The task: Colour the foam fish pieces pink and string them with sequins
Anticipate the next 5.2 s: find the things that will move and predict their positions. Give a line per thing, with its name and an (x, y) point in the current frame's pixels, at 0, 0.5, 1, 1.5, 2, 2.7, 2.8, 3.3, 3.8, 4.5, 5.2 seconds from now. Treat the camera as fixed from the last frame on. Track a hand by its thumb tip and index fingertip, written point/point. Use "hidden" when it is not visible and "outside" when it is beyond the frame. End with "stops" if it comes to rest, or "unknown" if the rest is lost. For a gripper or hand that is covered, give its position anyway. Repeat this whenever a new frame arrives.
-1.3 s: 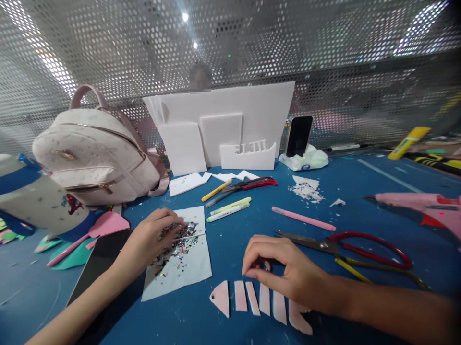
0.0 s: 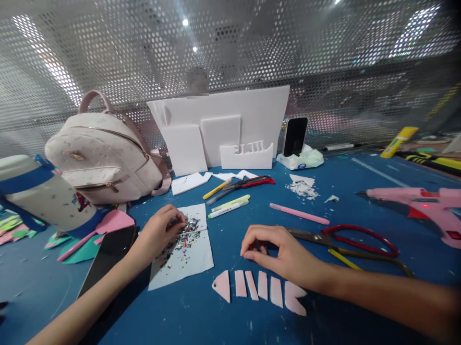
thin needle with clear thread: hidden hidden (238, 263) (236, 264) (235, 264) (240, 271) (241, 273) hidden hidden hidden hidden
small shiny sequin: hidden (212, 252) (226, 271) (227, 270) (226, 270) (236, 275) hidden hidden hidden hidden hidden
left hand: (184, 221)/(184, 226) (207, 246)/(208, 250) (220, 267)/(226, 269) (219, 269)/(225, 270) (218, 269)/(225, 270) (231, 271)/(238, 280) (235, 273)/(241, 282) (234, 277)/(242, 289) (230, 283)/(243, 293) (185, 222)/(184, 221) (179, 242)/(180, 250)
right hand: (244, 252)/(245, 258) (246, 251)/(247, 255) (250, 257)/(249, 262) (247, 258)/(248, 263) (247, 258)/(248, 263) (250, 267)/(249, 273) (249, 269)/(249, 275) (255, 270)/(252, 275) (250, 272)/(245, 280) (248, 260)/(250, 266) (246, 262)/(247, 267)

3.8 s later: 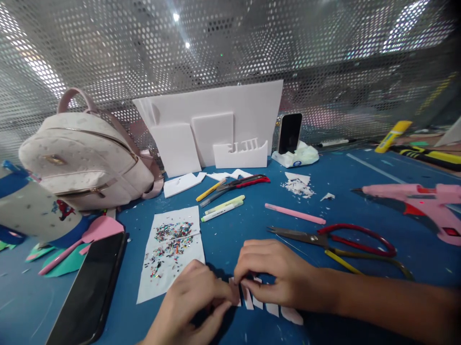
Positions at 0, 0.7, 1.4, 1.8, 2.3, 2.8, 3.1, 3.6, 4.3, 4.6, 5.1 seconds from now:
thin needle with clear thread: hidden hidden hidden hidden hidden hidden hidden hidden hidden (233, 276) (235, 288)
left hand: (222, 294)/(236, 305) (175, 227)/(175, 226) (170, 249)/(171, 257) (169, 257)/(168, 263) (168, 253)/(168, 256) (171, 248)/(171, 256) (173, 247)/(172, 254) (173, 246)/(172, 253) (216, 274)/(212, 278) (214, 275)/(212, 272) (217, 288)/(215, 279)
right hand: (243, 281)/(238, 290) (241, 268)/(243, 274) (240, 270)/(240, 275) (241, 272)/(241, 277) (242, 273)/(242, 278) (241, 274)/(243, 279) (241, 273)/(243, 278) (241, 274)/(243, 279) (243, 269)/(243, 274) (244, 267)/(245, 272) (246, 285)/(248, 287)

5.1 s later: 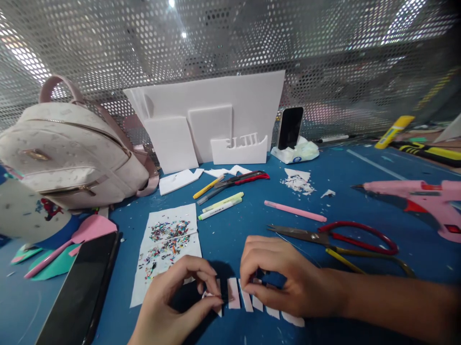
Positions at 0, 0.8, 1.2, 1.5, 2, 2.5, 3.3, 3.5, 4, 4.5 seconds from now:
left hand: (216, 292)/(213, 283) (218, 297)/(213, 281) (218, 298)/(214, 284) (218, 296)/(215, 284) (220, 298)/(215, 284) (219, 300)/(216, 287) (217, 296)/(217, 289) (218, 295)/(218, 292) (233, 305)/(227, 309) (232, 311)/(232, 317)
right hand: (247, 289)/(248, 291) (246, 288)/(248, 291) (246, 286)/(247, 291) (248, 291)/(250, 293) (249, 284)/(250, 291) (248, 284)/(248, 291) (250, 282)/(249, 291) (246, 286)/(249, 293) (243, 316)/(240, 310) (246, 300)/(246, 302)

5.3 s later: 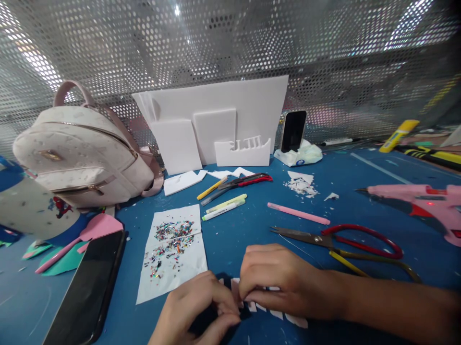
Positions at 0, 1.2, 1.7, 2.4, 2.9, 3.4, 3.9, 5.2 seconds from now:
left hand: (232, 315)/(236, 318) (166, 249)/(167, 255) (167, 251)/(168, 258) (197, 260)/(198, 264) (213, 281)/(217, 282) (180, 238)/(184, 230) (184, 248)/(191, 235) (216, 287)/(225, 271)
right hand: (245, 303)/(245, 308) (245, 279)/(248, 288) (245, 280)/(249, 289) (246, 278)/(249, 284) (246, 274)/(250, 280) (248, 274)/(251, 282) (248, 275)/(251, 283) (248, 282)/(249, 286)

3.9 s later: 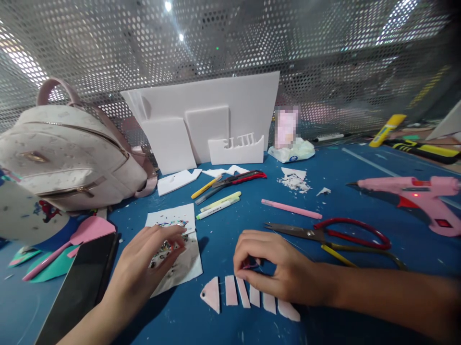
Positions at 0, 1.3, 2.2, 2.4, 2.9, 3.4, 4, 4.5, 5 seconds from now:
left hand: (178, 247)/(183, 234) (210, 285)/(218, 269) (207, 281)/(220, 269) (206, 280)/(220, 268) (209, 282)/(222, 290) (215, 290)/(220, 301) (213, 293)/(220, 299) (215, 295)/(221, 312) (215, 295)/(217, 281)
right hand: (241, 272)/(243, 280) (241, 279)/(242, 283) (240, 277)/(242, 281) (240, 277)/(242, 281) (239, 278)/(243, 280) (240, 278)/(244, 282) (241, 282)/(243, 286) (242, 279)/(244, 286) (243, 283)/(245, 290)

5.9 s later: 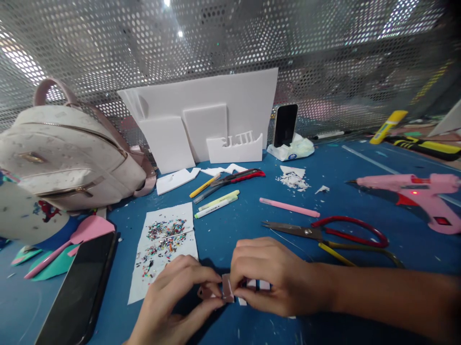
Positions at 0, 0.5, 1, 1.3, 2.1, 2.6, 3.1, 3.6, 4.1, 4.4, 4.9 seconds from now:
thin needle with clear thread: (230, 290) hidden hidden hidden hidden hidden hidden hidden (229, 275) (227, 278) (226, 279)
left hand: (219, 297)/(222, 288) (230, 301)/(221, 301) (233, 309)/(223, 312) (233, 310)/(226, 308) (174, 239)/(173, 244) (165, 244)/(168, 250) (165, 242)/(166, 250) (211, 275)/(213, 285) (213, 279)/(215, 281) (215, 279)/(218, 281) (217, 281)/(217, 285)
right hand: (236, 296)/(237, 297) (232, 303)/(234, 301) (242, 303)/(241, 307) (240, 299)/(237, 304) (241, 275)/(242, 283) (240, 276)/(240, 282) (238, 278)/(241, 284) (243, 271)/(241, 276) (241, 266)/(240, 272) (238, 272)/(237, 276) (237, 270)/(237, 274)

